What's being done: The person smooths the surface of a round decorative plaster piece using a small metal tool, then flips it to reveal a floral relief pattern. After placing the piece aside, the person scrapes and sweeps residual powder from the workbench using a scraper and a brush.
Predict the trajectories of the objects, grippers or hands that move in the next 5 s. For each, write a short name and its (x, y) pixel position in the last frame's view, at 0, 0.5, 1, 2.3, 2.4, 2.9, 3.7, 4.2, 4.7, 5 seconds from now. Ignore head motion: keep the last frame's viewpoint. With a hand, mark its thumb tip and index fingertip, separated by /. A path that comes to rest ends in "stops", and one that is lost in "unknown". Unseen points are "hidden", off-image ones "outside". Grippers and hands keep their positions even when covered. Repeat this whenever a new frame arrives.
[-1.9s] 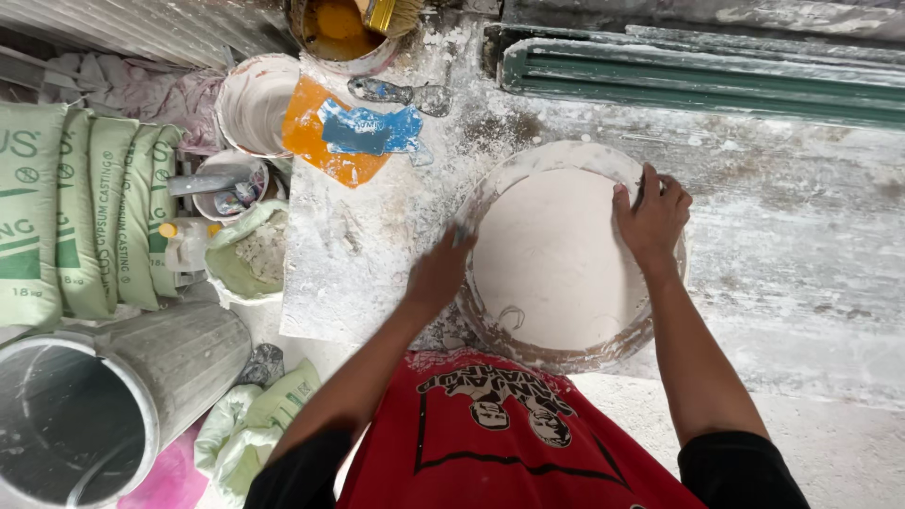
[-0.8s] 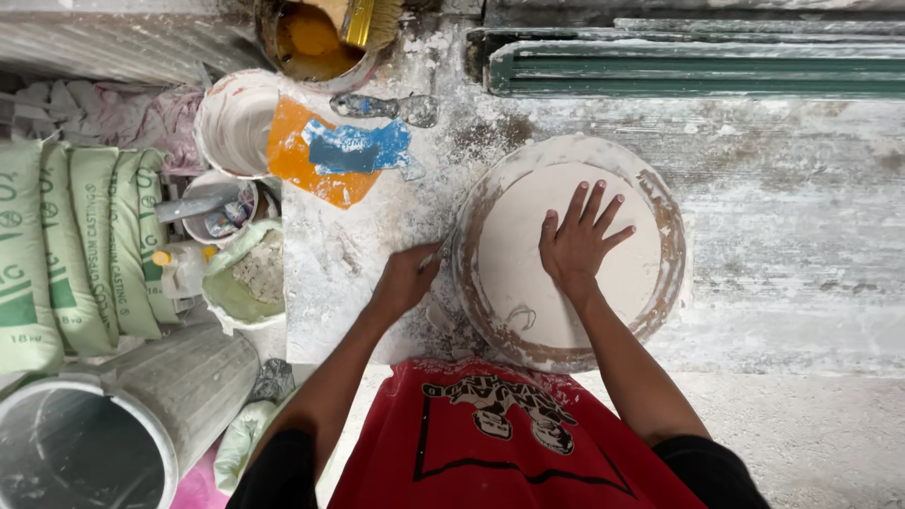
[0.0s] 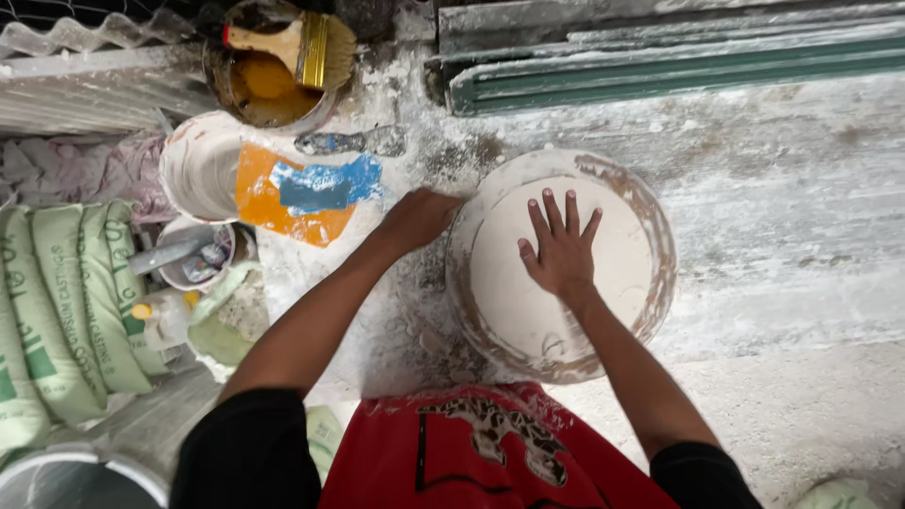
metal putty knife with purple and yellow handle: (466, 222) (451, 310) (441, 278) (436, 230) (430, 263) (433, 248) (500, 176) (507, 175) (512, 164) (516, 171)
left hand: (454, 205)/(467, 201) (445, 329)/(469, 302) (438, 323)/(453, 284) (435, 261)/(448, 238) (428, 293)/(444, 264) (421, 273)/(445, 248) (492, 207)/(509, 193) (501, 199)/(515, 188) (500, 187)/(515, 180) (508, 190)/(527, 180)
right hand: (523, 239)/(537, 201) (514, 257)/(506, 223) (499, 253)/(489, 218) (501, 253)/(500, 212) (501, 250)/(500, 211) (504, 252)/(502, 213) (505, 260)/(502, 227) (506, 261)/(503, 231) (506, 262)/(503, 233) (507, 268)/(501, 241)

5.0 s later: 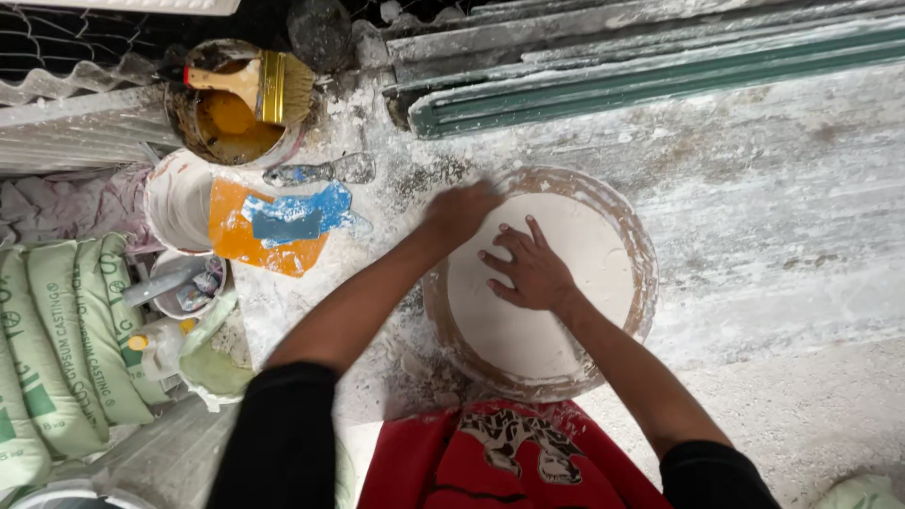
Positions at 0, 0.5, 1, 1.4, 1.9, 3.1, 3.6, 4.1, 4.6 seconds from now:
metal putty knife with purple and yellow handle: (493, 187) (459, 211) (419, 296) (410, 294) (413, 258) (432, 234) (419, 276) (409, 287) (380, 248)
left hand: (487, 206)/(505, 195) (452, 231)/(448, 187) (423, 301)/(419, 277) (414, 284)/(420, 266) (408, 264)/(417, 250) (421, 247)/(429, 238) (415, 276)/(416, 268) (405, 270)/(398, 285) (382, 237)/(379, 242)
right hand: (490, 284)/(483, 256) (527, 270)/(534, 242) (532, 261)/(556, 230) (511, 277)/(521, 236) (509, 283)/(519, 241) (514, 296)/(509, 256) (508, 289)/(511, 247) (509, 276)/(501, 242) (521, 265)/(518, 228)

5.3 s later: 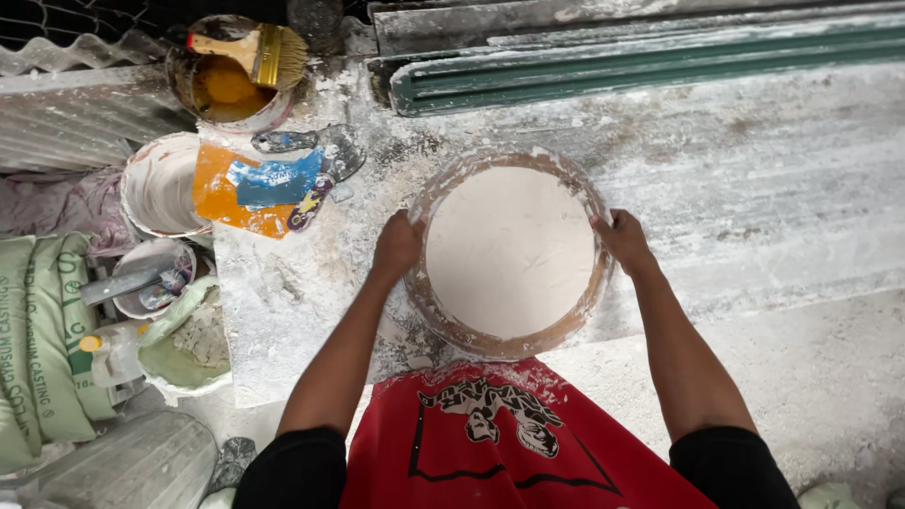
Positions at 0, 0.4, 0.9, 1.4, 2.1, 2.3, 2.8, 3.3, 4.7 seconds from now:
round grey casting mold: (509, 253) (516, 165) (513, 180) (490, 282) (470, 260) (467, 257) (465, 256) (469, 257) (469, 239)
round floral plaster medallion: (509, 252) (515, 180) hidden hidden hidden hidden hidden hidden hidden
left hand: (424, 218)/(411, 226) (388, 183)/(376, 185) (373, 208)/(366, 207) (376, 320)/(368, 291) (402, 335)/(411, 349) (403, 334)/(412, 343) (405, 334)/(411, 340) (413, 332)/(419, 341) (404, 317)/(374, 307)
right hand: (585, 210)/(594, 214) (631, 158)/(644, 155) (642, 165)/(643, 148) (592, 305)/(572, 298) (557, 288)/(551, 313) (555, 287)/(556, 308) (551, 281)/(561, 306) (554, 278)/(564, 303) (586, 239)/(595, 267)

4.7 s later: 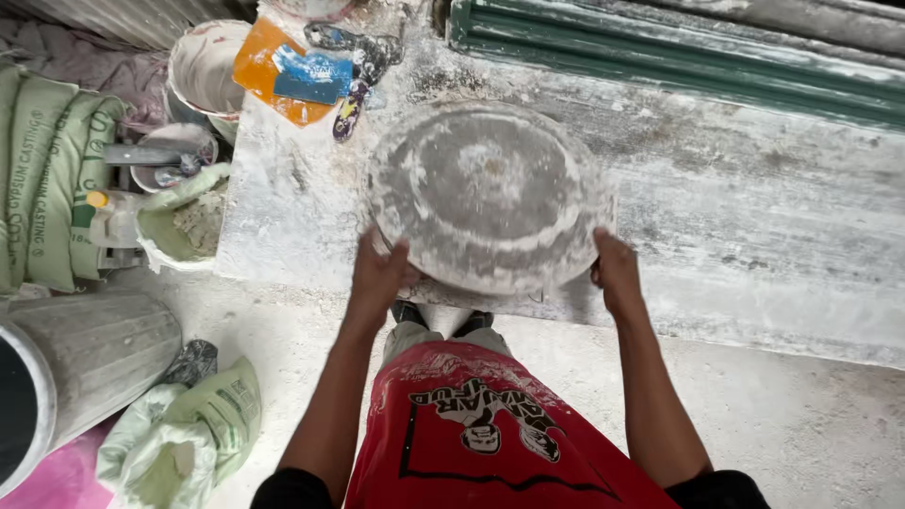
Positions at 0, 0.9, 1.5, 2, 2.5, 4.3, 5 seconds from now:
round grey casting mold: (488, 195) (575, 137) (847, 366) outside (737, 426) hidden hidden
left hand: (403, 247)/(378, 234) (522, 166)/(525, 110) (509, 324)/(513, 303) (640, 460)/(641, 423) (713, 431)/(703, 418) (665, 332)/(655, 336) (467, 300)/(442, 289)
right hand: (600, 230)/(601, 261) (681, 174)/(654, 146) outside/(858, 480) outside (745, 456)/(761, 445) (776, 355)/(745, 352) (621, 255)/(596, 257)

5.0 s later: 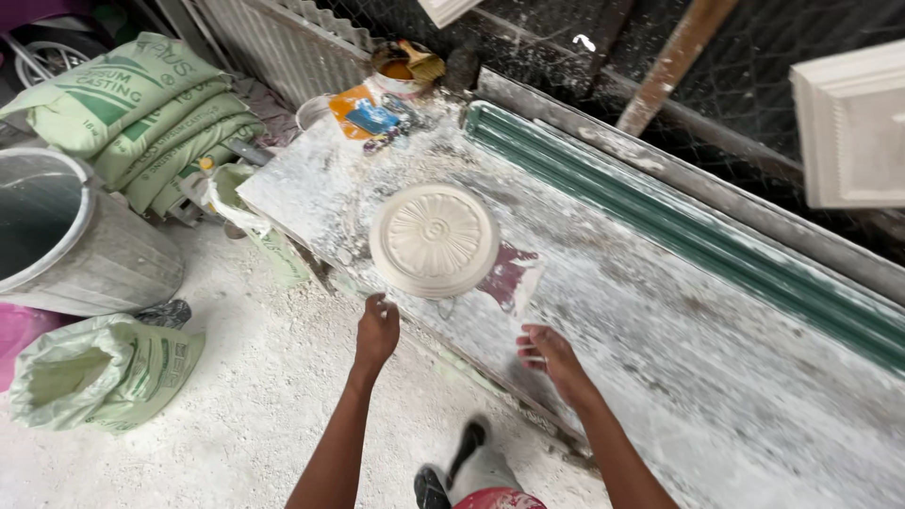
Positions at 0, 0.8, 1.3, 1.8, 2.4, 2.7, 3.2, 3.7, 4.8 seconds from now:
round floral plaster medallion: (434, 238) (441, 263) (415, 212) (385, 189) (427, 116) (437, 85) (442, 36) (474, 76) (466, 83)
left hand: (396, 297)/(384, 285) (406, 241)/(396, 216) (426, 186)/(439, 154) (393, 169)/(395, 168) (356, 79)/(366, 79) (341, 54)/(357, 52) (343, 31)/(361, 32) (353, 34)/(370, 35) (354, 49)/(367, 46)
right hand: (536, 326)/(521, 330) (485, 251)/(507, 253) (441, 192)/(460, 195) (479, 241)/(486, 255) (515, 137)/(521, 143) (504, 163)/(508, 147) (393, 182)/(397, 181) (414, 200)/(413, 201) (500, 142)/(526, 139)

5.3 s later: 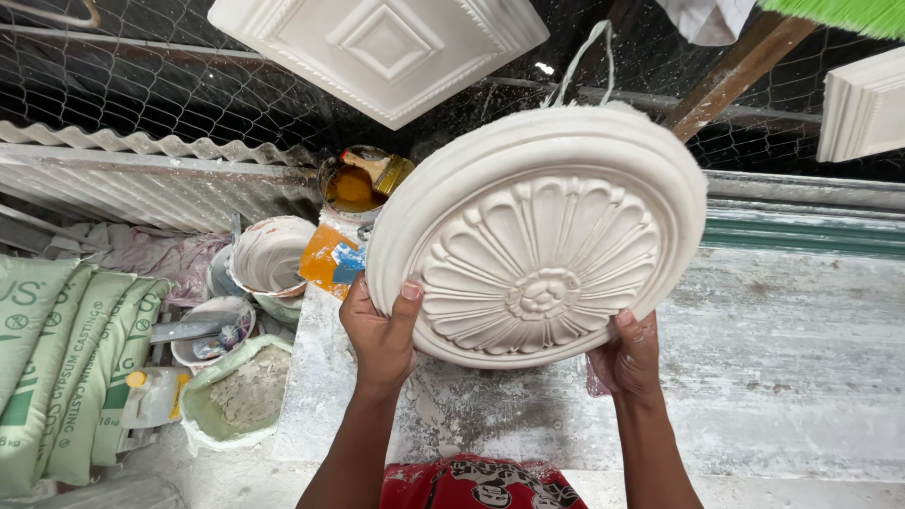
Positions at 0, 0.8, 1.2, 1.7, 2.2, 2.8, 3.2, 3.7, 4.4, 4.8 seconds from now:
round floral plaster medallion: (537, 247) outside outside outside outside hidden hidden hidden hidden hidden
metal putty knife with purple and yellow handle: (404, 274) (404, 274) (404, 274) (404, 274) (404, 274) (404, 274) (404, 274) (414, 283) (470, 387) (456, 382)
maroon flat scraper card: (598, 376) (598, 376) (598, 376) (598, 376) (598, 376) (607, 352) (605, 353) (591, 333) (512, 382) (490, 366)
left hand: (410, 288)/(403, 265) (276, 14)/(286, 19) (301, 6)/(311, 14) outside (506, 302)/(500, 268) (489, 377)/(489, 354) (488, 372)/(483, 346) (411, 315)/(399, 294) (448, 448)/(456, 405) (470, 442)/(456, 396)
right hand: (621, 312)/(615, 263) (510, 58)/(516, 29) (494, 46)/(498, 23) (507, 101)/(511, 91) (506, 316)/(477, 318) (584, 367)/(635, 356) (586, 377)/(634, 357) (629, 367)/(618, 348) (515, 393)/(512, 397) (487, 390)/(476, 393)

